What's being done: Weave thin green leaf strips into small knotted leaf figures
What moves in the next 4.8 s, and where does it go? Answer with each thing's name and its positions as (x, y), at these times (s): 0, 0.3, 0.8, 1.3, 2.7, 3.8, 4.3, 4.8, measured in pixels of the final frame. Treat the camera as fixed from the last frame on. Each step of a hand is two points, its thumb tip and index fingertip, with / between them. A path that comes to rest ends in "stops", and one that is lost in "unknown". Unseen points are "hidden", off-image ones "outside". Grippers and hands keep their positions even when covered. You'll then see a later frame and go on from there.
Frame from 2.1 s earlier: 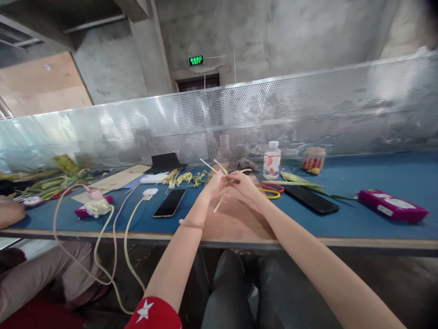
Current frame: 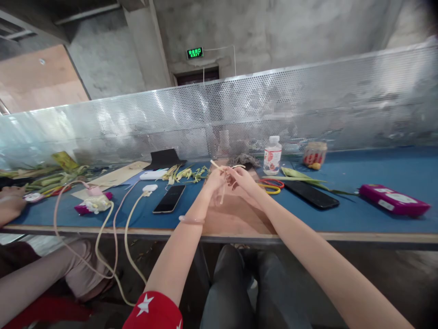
right hand: (229, 168)/(230, 175) (231, 168)/(230, 180) (229, 173)/(229, 179) (229, 179)/(225, 176) (226, 174)/(225, 172) (230, 177)/(223, 178) (228, 172)/(226, 173) (232, 167)/(232, 171)

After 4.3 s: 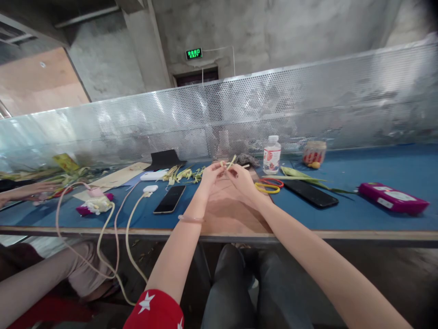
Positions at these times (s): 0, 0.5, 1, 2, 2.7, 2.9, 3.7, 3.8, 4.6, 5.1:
woven green leaf figure: (227, 167) (229, 169) (231, 170) (230, 170) (232, 172) stops
left hand: (226, 167)/(226, 163) (230, 169)/(231, 166) (231, 169)/(233, 167) (231, 169)/(229, 168) (234, 175)/(231, 174) (235, 175)/(232, 174) (233, 172)/(231, 172) (233, 172)/(230, 171) (233, 173)/(232, 171) (233, 172)/(234, 170)
right hand: (227, 172)/(225, 173) (232, 167)/(232, 171) (235, 167)/(236, 170) (234, 167)/(234, 168) (236, 169)/(237, 156) (235, 170)/(236, 156) (236, 169)/(238, 167) (236, 170)/(239, 167) (231, 170)/(232, 175) (239, 166)/(235, 164)

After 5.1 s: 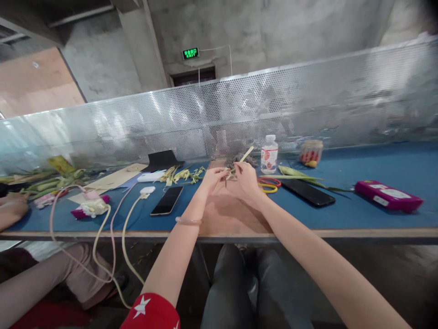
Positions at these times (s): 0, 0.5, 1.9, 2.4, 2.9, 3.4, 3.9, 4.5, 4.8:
left hand: (230, 173)/(231, 170) (230, 171)/(230, 168) (229, 172)/(226, 168) (230, 171)/(229, 167) (229, 170)/(229, 168) (226, 168)/(225, 166) (221, 161)/(224, 167) (223, 166)/(226, 167) (223, 166)/(227, 169)
right hand: (237, 166)/(233, 165) (243, 163)/(246, 147) (230, 169)/(228, 172) (234, 165)/(228, 166) stops

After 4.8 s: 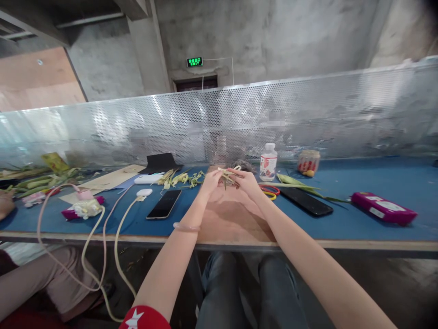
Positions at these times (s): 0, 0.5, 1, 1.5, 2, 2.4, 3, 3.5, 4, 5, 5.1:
left hand: (224, 171)/(228, 174) (213, 168)/(219, 170) (209, 169)/(209, 169) (214, 164)/(223, 171) (217, 168)/(223, 171) (216, 167)/(220, 173) (223, 171)/(224, 175) (227, 172)/(227, 170) (227, 174)/(227, 177) (224, 169)/(227, 174) (223, 169)/(226, 173)
right hand: (231, 176)/(227, 171) (229, 182)/(228, 165) (233, 182)/(232, 162) (235, 182)/(227, 162) (232, 183)/(225, 164) (232, 185)/(227, 162) (228, 179)/(226, 168) (228, 179)/(228, 181) (231, 175)/(231, 176) (228, 179)/(223, 170) (227, 180)/(223, 169)

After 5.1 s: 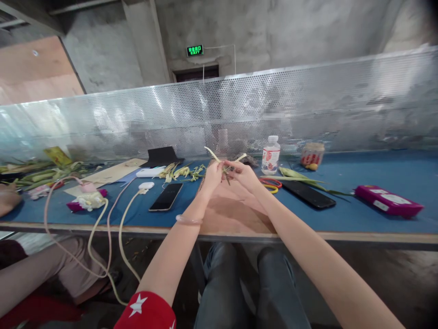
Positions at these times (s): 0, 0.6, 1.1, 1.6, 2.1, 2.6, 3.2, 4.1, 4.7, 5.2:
right hand: (228, 173)/(223, 162) (227, 174)/(223, 162) (232, 169)/(231, 171) (233, 169)/(232, 170) (235, 169)/(234, 170) (236, 170)/(235, 170) (238, 167)/(237, 166) (233, 166)/(236, 158) (232, 170)/(231, 173) (231, 171)/(229, 172)

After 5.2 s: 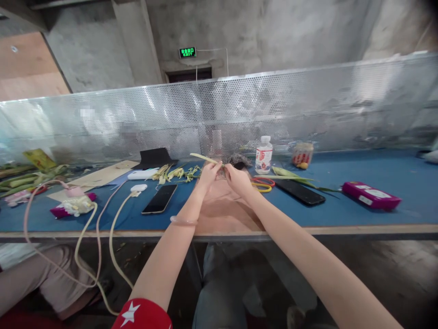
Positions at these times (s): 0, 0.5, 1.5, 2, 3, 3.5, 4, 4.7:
right hand: (226, 171)/(224, 172) (226, 171)/(223, 170) (229, 170)/(227, 168) (224, 174)/(225, 172) (227, 173)/(224, 173) (227, 173)/(226, 173) (229, 169)/(229, 164) (228, 168)/(228, 170)

